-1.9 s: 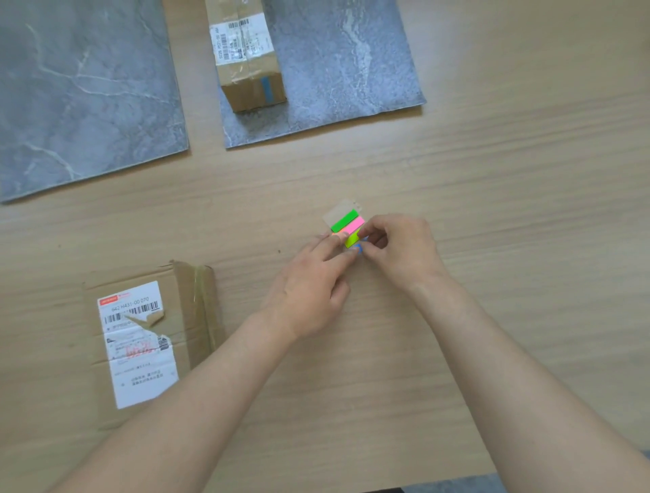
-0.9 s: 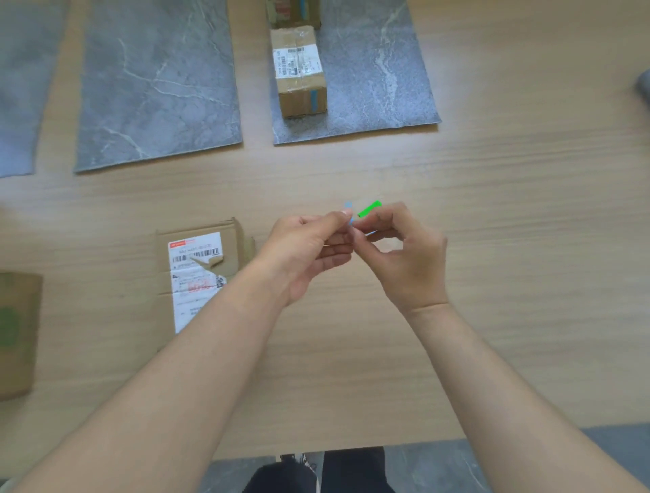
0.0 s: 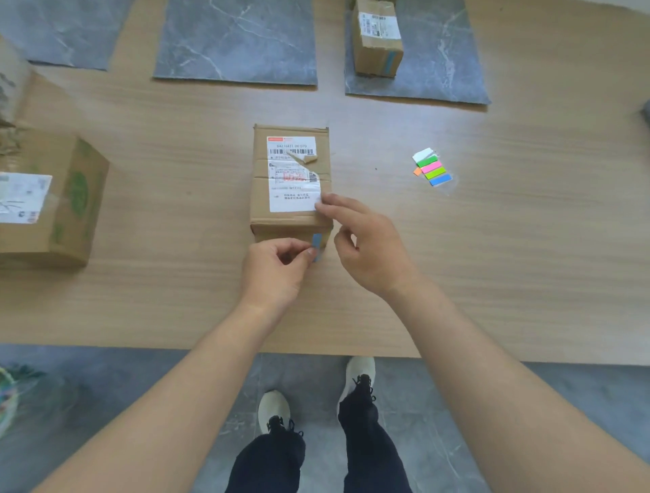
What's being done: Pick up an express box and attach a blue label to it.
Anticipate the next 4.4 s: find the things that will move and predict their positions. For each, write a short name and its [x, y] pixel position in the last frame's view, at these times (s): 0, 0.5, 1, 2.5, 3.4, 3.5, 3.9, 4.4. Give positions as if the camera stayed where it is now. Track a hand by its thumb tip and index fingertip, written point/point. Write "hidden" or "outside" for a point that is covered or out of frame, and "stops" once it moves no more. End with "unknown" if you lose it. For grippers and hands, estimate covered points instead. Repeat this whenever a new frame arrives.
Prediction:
cardboard box with torn, red-stamped shipping label: [291, 183] [291, 183] [291, 180] outside outside outside stops
blue sticky label: [316, 244] [309, 239] [303, 234] outside outside outside outside hidden
left hand: [316, 250]/[319, 254] [314, 239]/[314, 242] [237, 226]/[262, 213] outside outside outside outside outside
right hand: [349, 233]/[321, 205] [318, 228]/[322, 215] [301, 238]/[319, 204] outside outside outside outside outside

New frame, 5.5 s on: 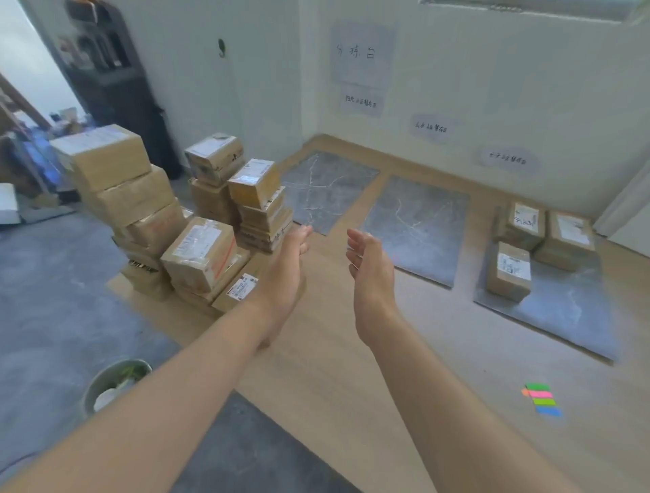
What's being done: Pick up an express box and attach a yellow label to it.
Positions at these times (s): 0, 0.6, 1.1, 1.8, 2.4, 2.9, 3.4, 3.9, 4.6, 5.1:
wide taped cardboard box with green print: [246, 287] [246, 287] [246, 287] [349, 322] [414, 345] stops
yellow sticky label: hidden hidden hidden hidden hidden hidden hidden hidden [560, 405] [550, 378]
left hand: [307, 223]/[316, 219] [208, 273]/[225, 271] [201, 293]/[220, 293] [298, 300]/[312, 313] [378, 326]/[393, 337] [470, 339]/[478, 339] [536, 384]/[533, 378] [535, 385]/[543, 386] [539, 408]/[537, 409] [554, 382]/[553, 391]
right hand: [364, 240]/[344, 231] [286, 287]/[278, 281] [267, 300]/[278, 297] [362, 336]/[350, 331] [444, 366]/[442, 358] [529, 408]/[531, 400] [532, 399]/[545, 396] [534, 399]/[546, 398] [575, 410]/[568, 399] [555, 396]/[572, 392]

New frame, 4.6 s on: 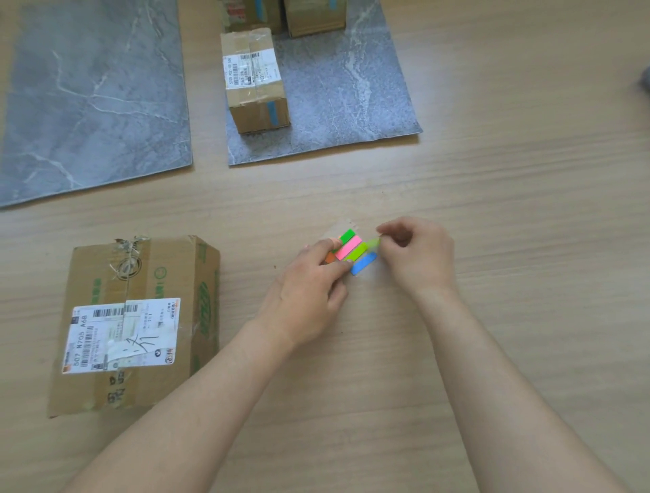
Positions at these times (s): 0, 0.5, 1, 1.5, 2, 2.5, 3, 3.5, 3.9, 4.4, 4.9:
wide taped cardboard box with green print: [134, 323] [134, 323] [134, 323] [134, 323] [134, 323] [146, 321] outside [53, 54] [75, 5] outside outside
yellow sticky label: [372, 244] [305, 254] [135, 456] [154, 423] [148, 427] [141, 432] outside [52, 110] [72, 32] [118, 12] [124, 16]
left hand: [339, 279]/[349, 271] [311, 259]/[321, 269] [136, 464]/[136, 461] [152, 431]/[149, 435] [160, 417]/[157, 422] outside/[41, 401] outside outside outside outside outside/[76, 2]
right hand: [388, 240]/[378, 229] [325, 275]/[336, 260] [213, 435]/[184, 430] [175, 430]/[150, 397] [166, 400]/[173, 394] [151, 382]/[177, 352] outside [53, 58]/[47, 44] outside outside outside

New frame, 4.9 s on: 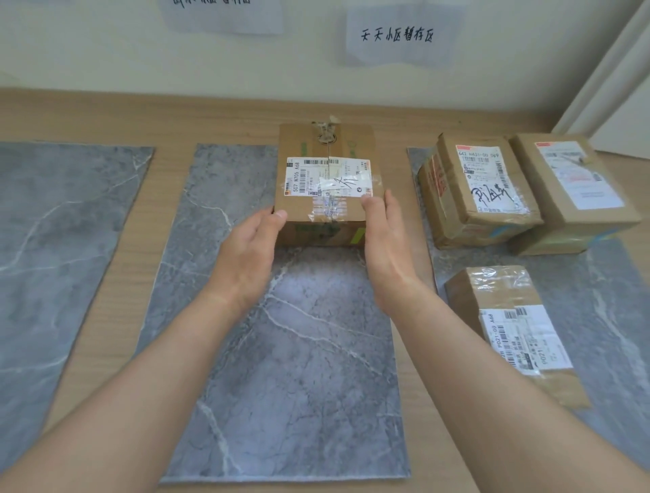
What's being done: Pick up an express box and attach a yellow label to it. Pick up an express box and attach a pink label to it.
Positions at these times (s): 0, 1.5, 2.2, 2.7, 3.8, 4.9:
wide taped cardboard box with green print: [327, 183] [328, 204] stops

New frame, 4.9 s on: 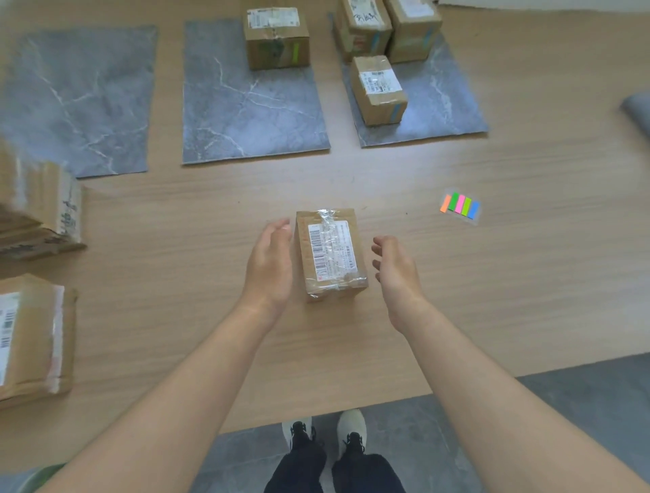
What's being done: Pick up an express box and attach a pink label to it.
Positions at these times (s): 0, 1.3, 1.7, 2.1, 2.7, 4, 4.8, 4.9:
pink sticky label: hidden hidden hidden [455, 205] [463, 169] [357, 301] [349, 290] [349, 288]
left hand: [287, 227]/[301, 220] [466, 179]/[469, 179] [461, 200]/[462, 199] [466, 224]/[457, 214] [469, 168]/[469, 182] [361, 312]/[362, 311] [283, 305]/[291, 298] [277, 287]/[288, 272]
right hand: [382, 245]/[372, 252] [454, 213]/[459, 200] [457, 206]/[457, 201] [468, 201]/[460, 194] [475, 176]/[491, 165] [376, 302]/[350, 275] [359, 294]/[355, 283] [353, 293]/[350, 279]

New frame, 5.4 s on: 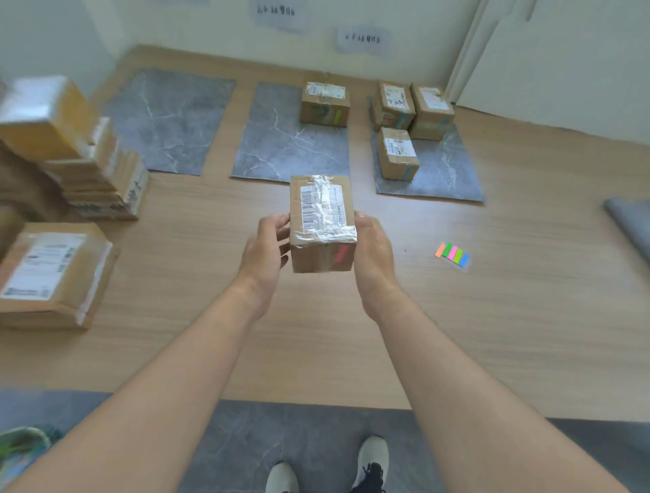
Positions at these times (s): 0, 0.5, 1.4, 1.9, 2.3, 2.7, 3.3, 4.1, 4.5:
small cardboard box with clear tape and red stripe: [322, 222] [276, 124] [180, 67] [181, 61] [202, 78] [209, 75] stops
pink sticky label: [341, 254] [302, 161] [192, 96] [187, 81] [209, 92] [214, 86] stops
left hand: [278, 215]/[302, 216] [209, 82]/[251, 94] [133, 33]/[162, 47] [147, 35]/[157, 39] [181, 62]/[190, 65] [184, 55]/[190, 60] outside outside outside
right hand: [359, 216]/[344, 219] [327, 100]/[306, 104] [193, 60]/[182, 53] [193, 55]/[180, 50] [213, 68]/[211, 73] [219, 64]/[218, 70] outside [39, 20]/[28, 34] outside

